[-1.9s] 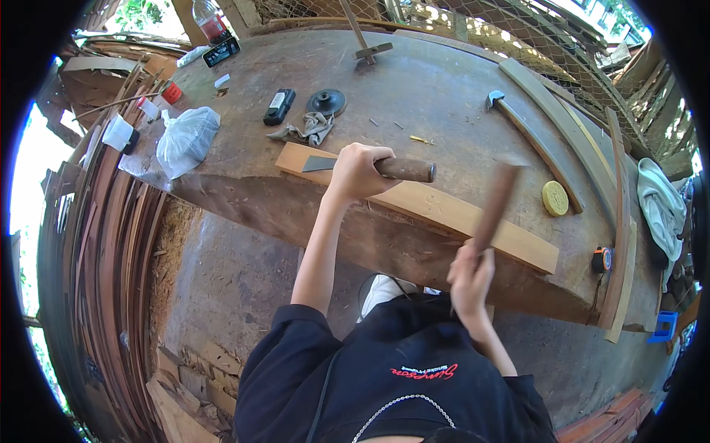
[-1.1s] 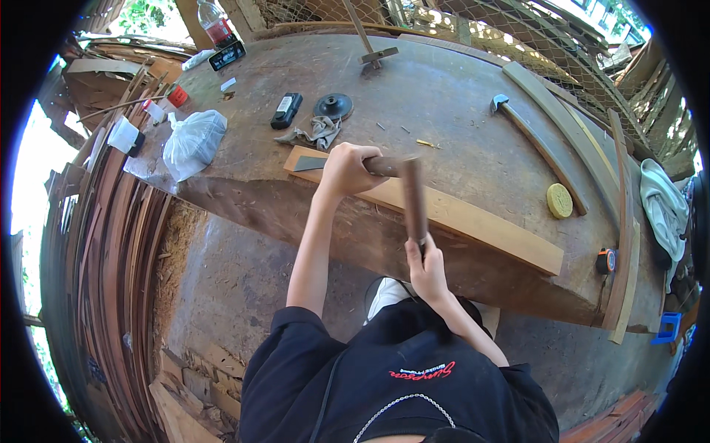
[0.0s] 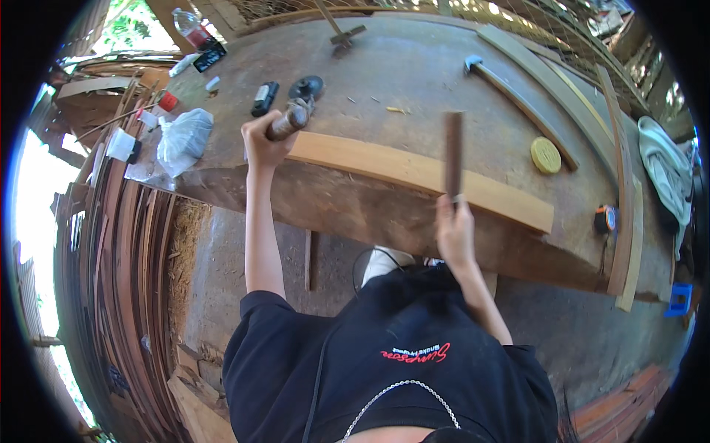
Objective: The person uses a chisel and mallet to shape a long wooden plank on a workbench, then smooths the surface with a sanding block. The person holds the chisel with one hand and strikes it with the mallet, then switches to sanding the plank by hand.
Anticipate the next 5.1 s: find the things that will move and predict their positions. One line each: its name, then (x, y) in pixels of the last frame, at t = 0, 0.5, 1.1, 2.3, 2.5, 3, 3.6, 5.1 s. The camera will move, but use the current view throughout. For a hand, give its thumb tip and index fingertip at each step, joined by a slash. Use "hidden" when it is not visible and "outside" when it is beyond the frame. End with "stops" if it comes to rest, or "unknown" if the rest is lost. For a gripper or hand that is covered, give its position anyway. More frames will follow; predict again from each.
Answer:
wide chisel with wooden handle: (275, 131) (558, 275) (577, 246) (547, 217) (524, 201) (509, 193) (481, 186) (427, 161)
wooden-handled chisel with metal ferrule: (454, 199) (587, 285) (625, 339) (593, 293) (610, 300) (577, 265) (543, 251) (496, 232)
left hand: (295, 123)/(288, 118) (566, 303)/(573, 291) (592, 263)/(590, 253) (562, 225)/(560, 219) (546, 209)/(542, 204) (530, 202)/(527, 197) (508, 199)/(501, 190) (455, 168)/(446, 159)
right hand: (443, 198)/(441, 196) (587, 281)/(578, 282) (633, 343)/(623, 324) (607, 288)/(589, 286) (616, 303)/(600, 295) (584, 264)/(563, 265) (557, 251)/(535, 258) (515, 234)/(494, 240)

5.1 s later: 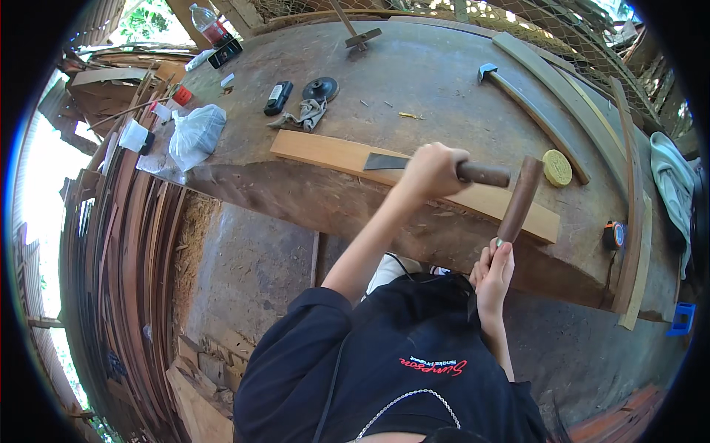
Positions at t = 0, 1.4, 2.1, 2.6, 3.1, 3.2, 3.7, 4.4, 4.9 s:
wide chisel with wooden handle: (438, 168) (356, 143) (342, 139) (326, 141) (279, 125) (281, 126) (419, 229) (414, 220) (419, 215)
wooden-handled chisel with metal ferrule: (503, 244) (450, 229) (410, 206) (405, 205) (410, 187) (451, 190) (542, 255) (517, 302) (471, 285)
left hand: (466, 177)/(458, 167) (381, 150)/(374, 141) (363, 145)/(356, 138) (350, 144)/(344, 137) (304, 121)/(299, 118) (309, 120)/(303, 121) (450, 228)/(436, 232) (446, 219)/(433, 224) (448, 214)/(436, 219)
right hand: (521, 246)/(500, 251) (443, 229)/(442, 230) (415, 206)/(413, 213) (406, 200)/(400, 202) (408, 184)/(406, 190) (450, 189)/(439, 202) (547, 257)/(527, 256) (495, 301)/(488, 299) (468, 286)/(471, 296)

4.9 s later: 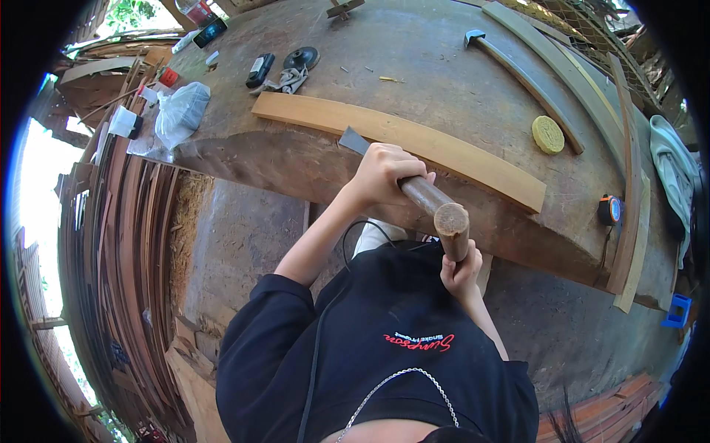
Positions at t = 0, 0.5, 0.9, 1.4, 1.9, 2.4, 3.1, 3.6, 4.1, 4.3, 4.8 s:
wide chisel with wooden handle: (397, 177) (395, 169) (394, 163) (387, 156) (384, 149) (377, 145) (282, 77) (291, 136) stops
wooden-handled chisel with metal ferrule: (456, 253) (495, 275) (486, 257) (498, 246) (453, 231) (504, 210) (494, 172) stops
long light wooden plank: (404, 133) (401, 129) (401, 126) (393, 124) (390, 119) (383, 117) (384, 125) stops
left hand: (429, 177)/(415, 181) (429, 169)/(412, 173) (425, 162)/(410, 165) (420, 157)/(409, 157) (414, 147)/(405, 148) (407, 141)/(396, 144) (284, 59)/(288, 74) (313, 117)/(303, 115) (308, 116)/(304, 113) (308, 117)/(306, 115) (308, 114)/(298, 122)
right hand: (452, 253)/(457, 264) (462, 262)/(462, 261) (453, 247)/(455, 246) (471, 241)/(467, 240) (457, 228)/(454, 234) (489, 200)/(498, 195) (472, 173)/(502, 157) stops

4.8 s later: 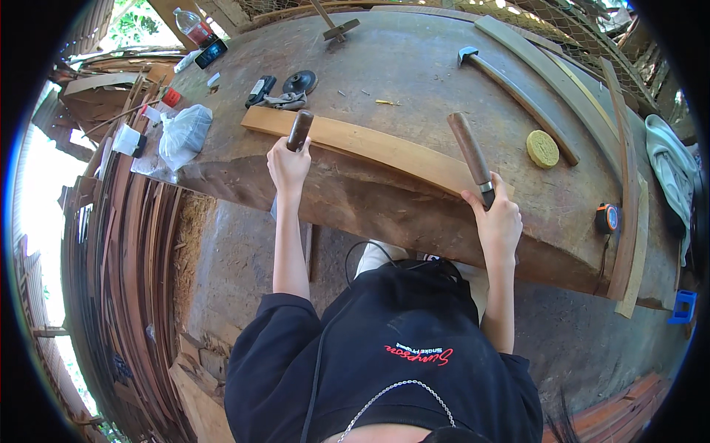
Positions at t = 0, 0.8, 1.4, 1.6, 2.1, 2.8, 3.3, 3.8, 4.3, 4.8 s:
wide chisel with wooden handle: (291, 155) (396, 194) (370, 148) (362, 143) (329, 124) (274, 106) (514, 233) (538, 223) (548, 222) (540, 213)
wooden-handled chisel with metal ferrule: (486, 188) (531, 220) (455, 242) (485, 253) (423, 194) (428, 185) (572, 259) (597, 304) (612, 326) (613, 331)
left hand: (307, 138)/(298, 146) (419, 207)/(414, 201) (390, 161)/(387, 151) (382, 154)/(377, 145) (349, 131)/(338, 125) (298, 105)/(291, 96) (527, 258)/(538, 245) (560, 241)/(560, 230) (566, 238)/(567, 228) (559, 226)/(558, 221)
right hand: (465, 191)/(494, 175) (534, 217)/(517, 216) (447, 233)/(454, 235) (476, 248)/(462, 235) (400, 197)/(397, 199) (420, 183)/(418, 191) (572, 260)/(556, 258) (609, 306)/(591, 301) (621, 329)/(605, 317) (623, 334)/(608, 321)

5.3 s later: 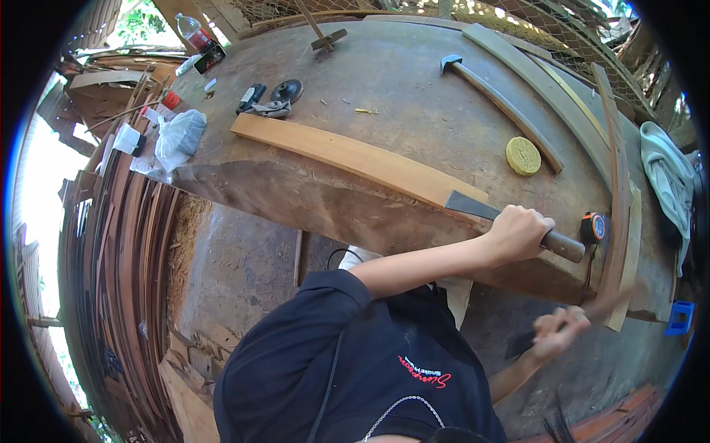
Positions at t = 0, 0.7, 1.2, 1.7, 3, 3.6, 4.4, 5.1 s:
wide chisel with wooden handle: (516, 225) (485, 199) (463, 186) (434, 169) (393, 154) (418, 176) (497, 231) (483, 200)
wooden-handled chisel with metal ferrule: (577, 318) (572, 310) (539, 284) (487, 256) (477, 238) (520, 256) (574, 310) (568, 321)
left hand: (539, 241)/(537, 232) (510, 215)/(507, 207) (487, 202)/(484, 193) (463, 182)/(457, 175) (423, 162)/(413, 157) (440, 196)/(443, 181) (511, 258)/(513, 247) (503, 221)/(501, 210)
right hand: (584, 318)/(561, 316) (579, 312)/(557, 304) (543, 280)/(515, 278) (504, 253)/(481, 261) (486, 234)/(464, 246) (530, 253)/(507, 259) (586, 314)/(566, 301) (571, 322)/(549, 309)

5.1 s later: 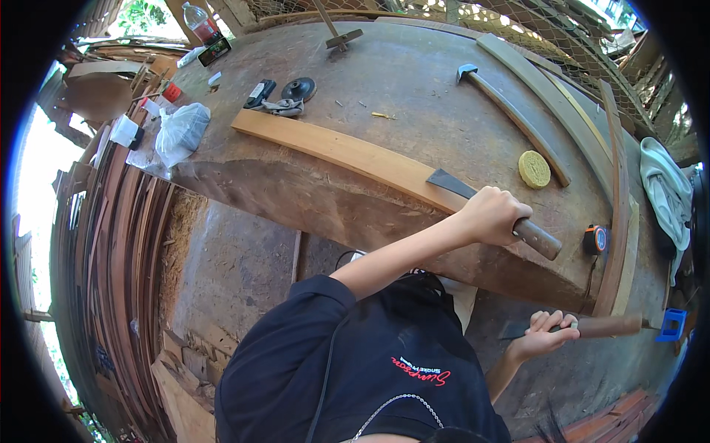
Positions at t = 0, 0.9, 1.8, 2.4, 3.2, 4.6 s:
wide chisel with wooden handle: (496, 212) (445, 177) (402, 165) (350, 146) (324, 135) (298, 120)
wooden-handled chisel with metal ferrule: (571, 328) (527, 286) (460, 244) (492, 220) (404, 199) (375, 194)
left hand: (514, 232)/(513, 222) (470, 190)/(464, 182) (422, 174)/(419, 167) (378, 152)/(371, 148) (348, 140)/(341, 133) (322, 122)/(313, 118)
right hand: (574, 329)/(553, 316) (528, 276)/(503, 273) (475, 243)/(455, 250) (494, 217)/(472, 224) (403, 192)/(401, 205) (371, 185)/(371, 196)

